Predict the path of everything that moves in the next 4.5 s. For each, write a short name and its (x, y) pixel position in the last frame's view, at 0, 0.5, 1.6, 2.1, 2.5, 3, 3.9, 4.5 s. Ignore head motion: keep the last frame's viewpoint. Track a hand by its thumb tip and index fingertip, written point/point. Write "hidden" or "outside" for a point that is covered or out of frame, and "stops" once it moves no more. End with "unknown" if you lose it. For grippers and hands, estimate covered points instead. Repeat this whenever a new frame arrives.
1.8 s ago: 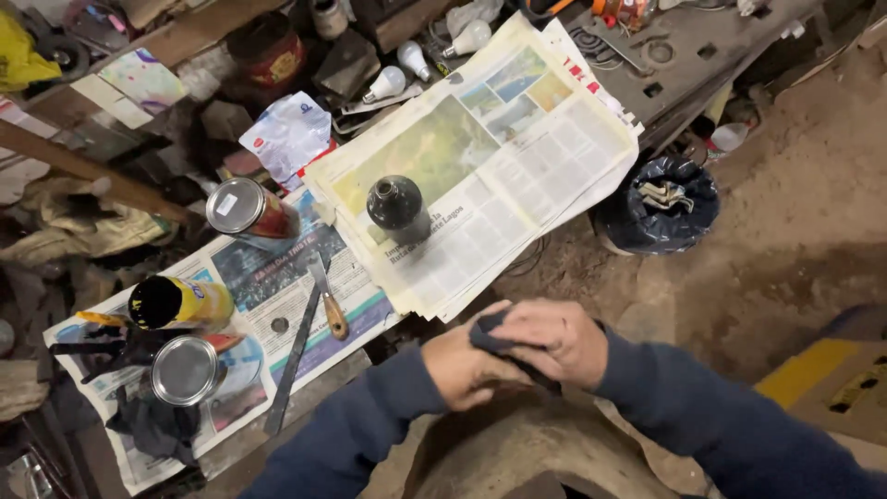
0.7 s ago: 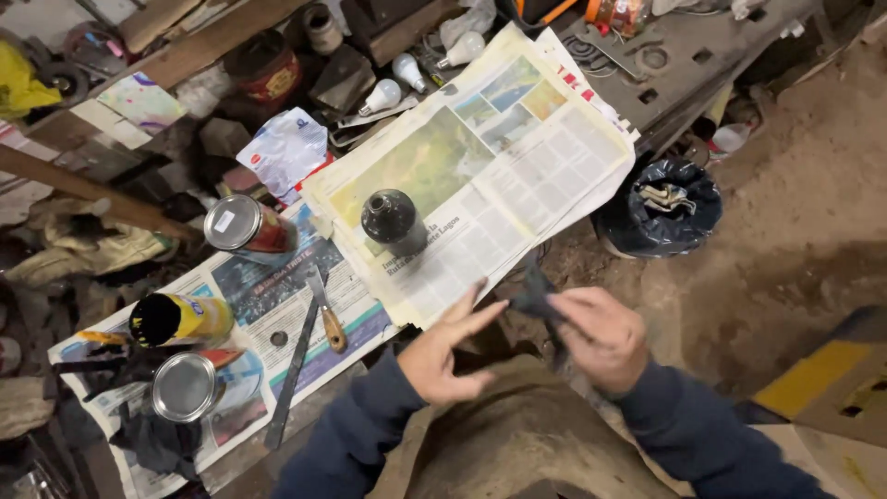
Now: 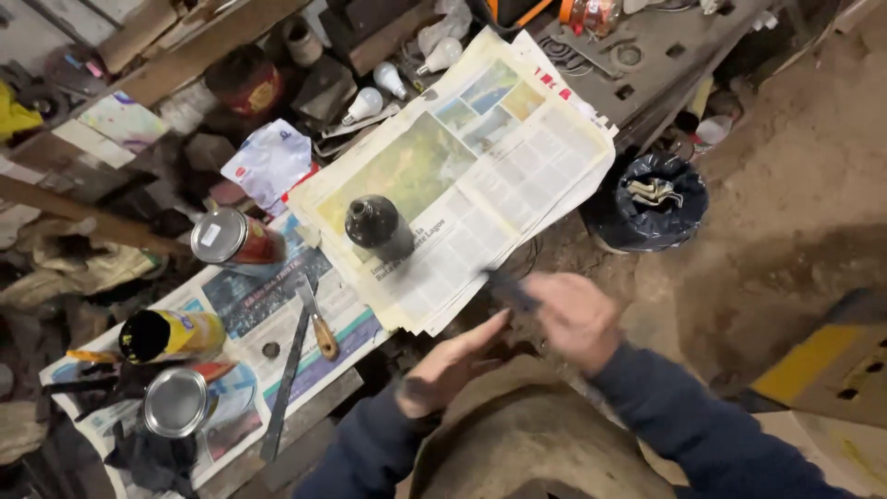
dark cloth rag: (510, 291) (498, 313) (486, 333) (483, 321) (495, 306) (509, 338) (523, 309) (495, 360)
left hand: (397, 376)/(508, 320) (404, 347)/(504, 335) (432, 343)/(516, 333) (412, 335)/(519, 344) (400, 338)/(507, 325) (421, 355)/(543, 353) (395, 315)/(528, 324) (524, 334)/(538, 295)
right hand: (541, 309)/(531, 290) (518, 338)/(499, 321) (515, 340)/(499, 321) (519, 352)/(495, 320) (528, 328)/(516, 302) (504, 360)/(506, 329) (550, 308)/(535, 294) (498, 334)/(485, 334)

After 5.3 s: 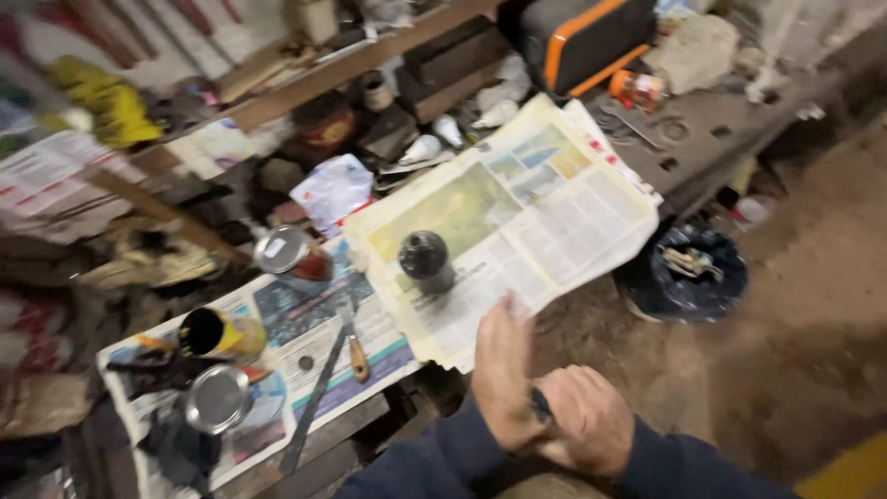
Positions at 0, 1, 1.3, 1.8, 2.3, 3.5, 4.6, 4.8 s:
dark cloth rag: (539, 405) (543, 407) (544, 407) (526, 371) (522, 359) (527, 337) (541, 338) (540, 328)
left hand: (561, 388)/(527, 312) (562, 359)/(509, 289) (557, 391)/(560, 332) (564, 410)/(576, 382) (542, 368)/(524, 323) (490, 443)/(569, 350) (443, 350)/(537, 317) (440, 344)/(536, 310)
right hand: (532, 442)/(533, 387) (542, 375)/(541, 358) (536, 425)/(533, 400) (544, 392)/(530, 359) (546, 392)/(535, 367) (551, 374)/(531, 349) (554, 363)/(547, 340) (558, 354)/(552, 333)

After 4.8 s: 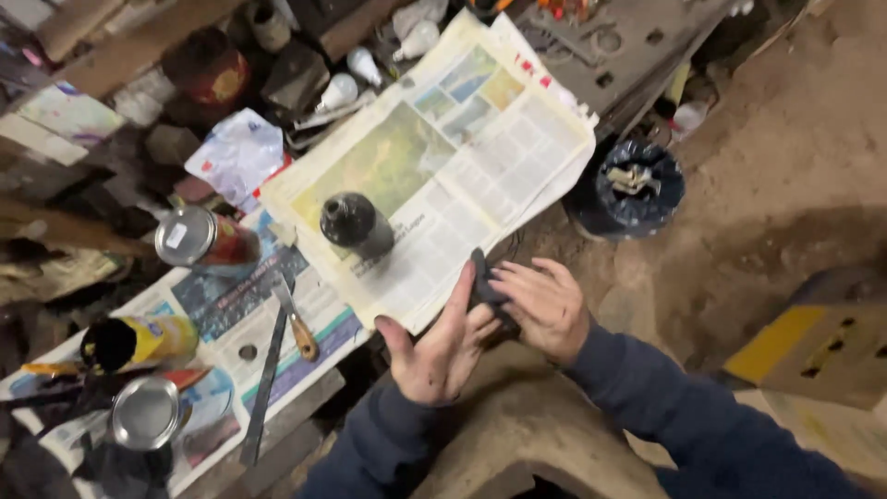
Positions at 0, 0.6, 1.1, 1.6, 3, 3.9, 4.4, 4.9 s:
dark cloth rag: (485, 286) (510, 294) (450, 334) (448, 318) (487, 297) (513, 291) (480, 322) (527, 290)
left hand: (373, 326)/(478, 267) (350, 312)/(469, 264) (379, 279)/(469, 234) (384, 295)/(466, 246) (375, 327)/(457, 268) (374, 335)/(481, 288) (421, 350)/(499, 326) (332, 348)/(448, 281)
right hand: (506, 309)/(498, 289) (523, 293)/(516, 279) (445, 364)/(450, 349) (446, 343)/(449, 326) (490, 294)/(490, 281) (515, 288)/(515, 275) (487, 318)/(483, 307) (521, 282)/(523, 272)

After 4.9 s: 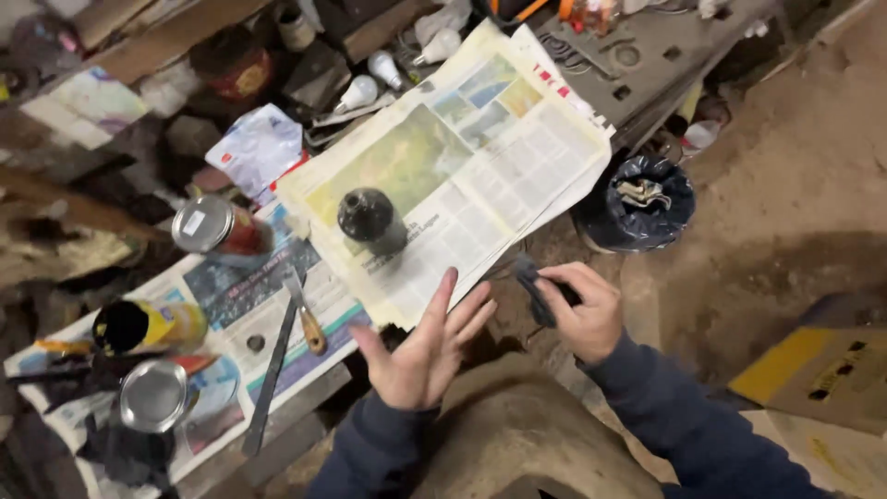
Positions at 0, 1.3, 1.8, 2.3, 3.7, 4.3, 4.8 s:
dark cloth rag: (541, 291) (558, 293) (502, 334) (501, 343) (541, 300) (499, 319) (494, 312)
left hand: (347, 338)/(463, 279) (534, 442)/(529, 327) (497, 413)/(490, 405) (492, 416)/(481, 406) (493, 406)/(507, 361) (346, 347)/(457, 254) (385, 343)/(514, 310)
right hand: (535, 283)/(538, 273) (568, 288)/(570, 278) (506, 358)/(498, 341) (507, 350)/(502, 335) (540, 296)/(537, 285) (498, 340)/(500, 328) (497, 309)/(500, 299)

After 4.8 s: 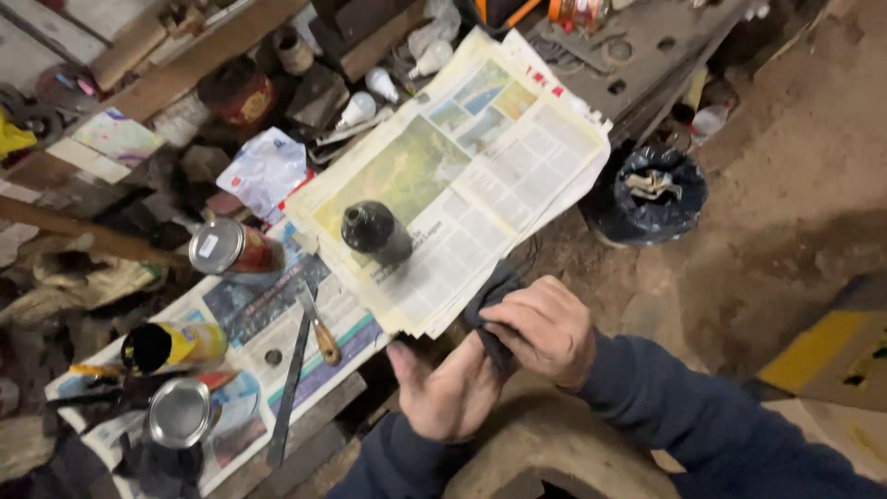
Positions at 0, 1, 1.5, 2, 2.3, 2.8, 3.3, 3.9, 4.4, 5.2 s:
dark cloth rag: (491, 313) (516, 348) (519, 326) (518, 345) (490, 339) (489, 306) (517, 253) (513, 279) (511, 264) (507, 326)
black metal bottle: (376, 233) (376, 233) (376, 233) (376, 233) (376, 233) (368, 227) (428, 243) (456, 288) (419, 242) (385, 213)
left hand: (387, 350)/(513, 310) (457, 378)/(553, 373) (517, 359)/(510, 316) (515, 346)/(502, 334) (475, 337)/(479, 324) (402, 259)/(335, 236) (450, 302)/(429, 233) (474, 329)/(453, 282) (426, 280)/(411, 220) (499, 316)/(493, 288)
right hand: (494, 310)/(495, 300) (519, 327)/(524, 323) (515, 322)/(509, 305) (528, 297)/(486, 309) (528, 310)/(488, 309) (511, 287)/(489, 278) (542, 251)/(514, 244) (525, 285)/(510, 303) (558, 246)/(518, 237) (532, 293)/(506, 302)

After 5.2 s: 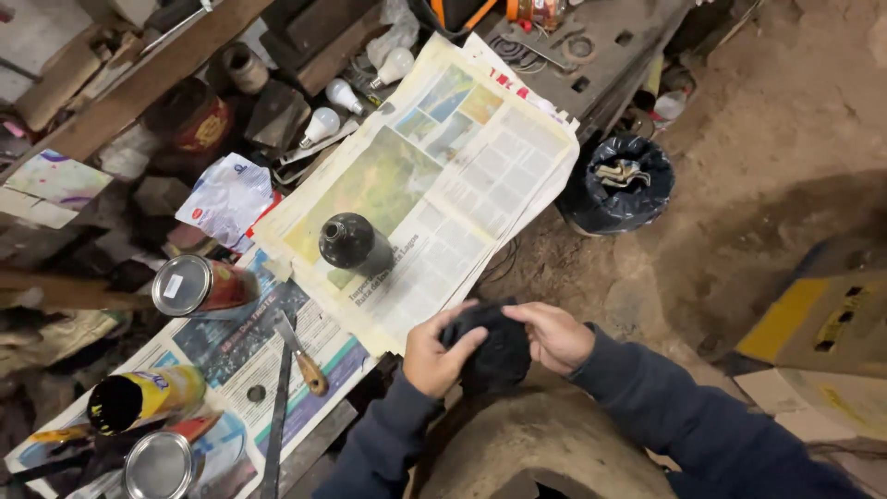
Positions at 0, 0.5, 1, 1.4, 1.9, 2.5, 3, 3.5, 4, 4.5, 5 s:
dark cloth rag: (491, 342) (492, 332) (497, 332) (508, 348) (503, 330) (457, 323) (487, 330) (496, 342) (481, 352) (508, 358) (512, 382)
left hand: (482, 334)/(473, 305) (483, 373)/(502, 339) (496, 377)/(514, 342) (514, 390)/(525, 353) (494, 368)/(506, 330) (491, 363)/(502, 337) (504, 372)/(517, 334) (494, 359)/(498, 323) (469, 367)/(483, 338) (495, 384)/(497, 340) (517, 403)/(503, 393)
right hand: (512, 305)/(487, 317) (500, 388)/(473, 326) (504, 392)/(480, 358) (510, 380)/(477, 336) (512, 380)/(484, 337) (521, 398)/(498, 340) (587, 320)/(474, 320) (581, 335)/(478, 339) (508, 433)/(494, 341) (521, 404)/(491, 386) (542, 442)/(515, 448)

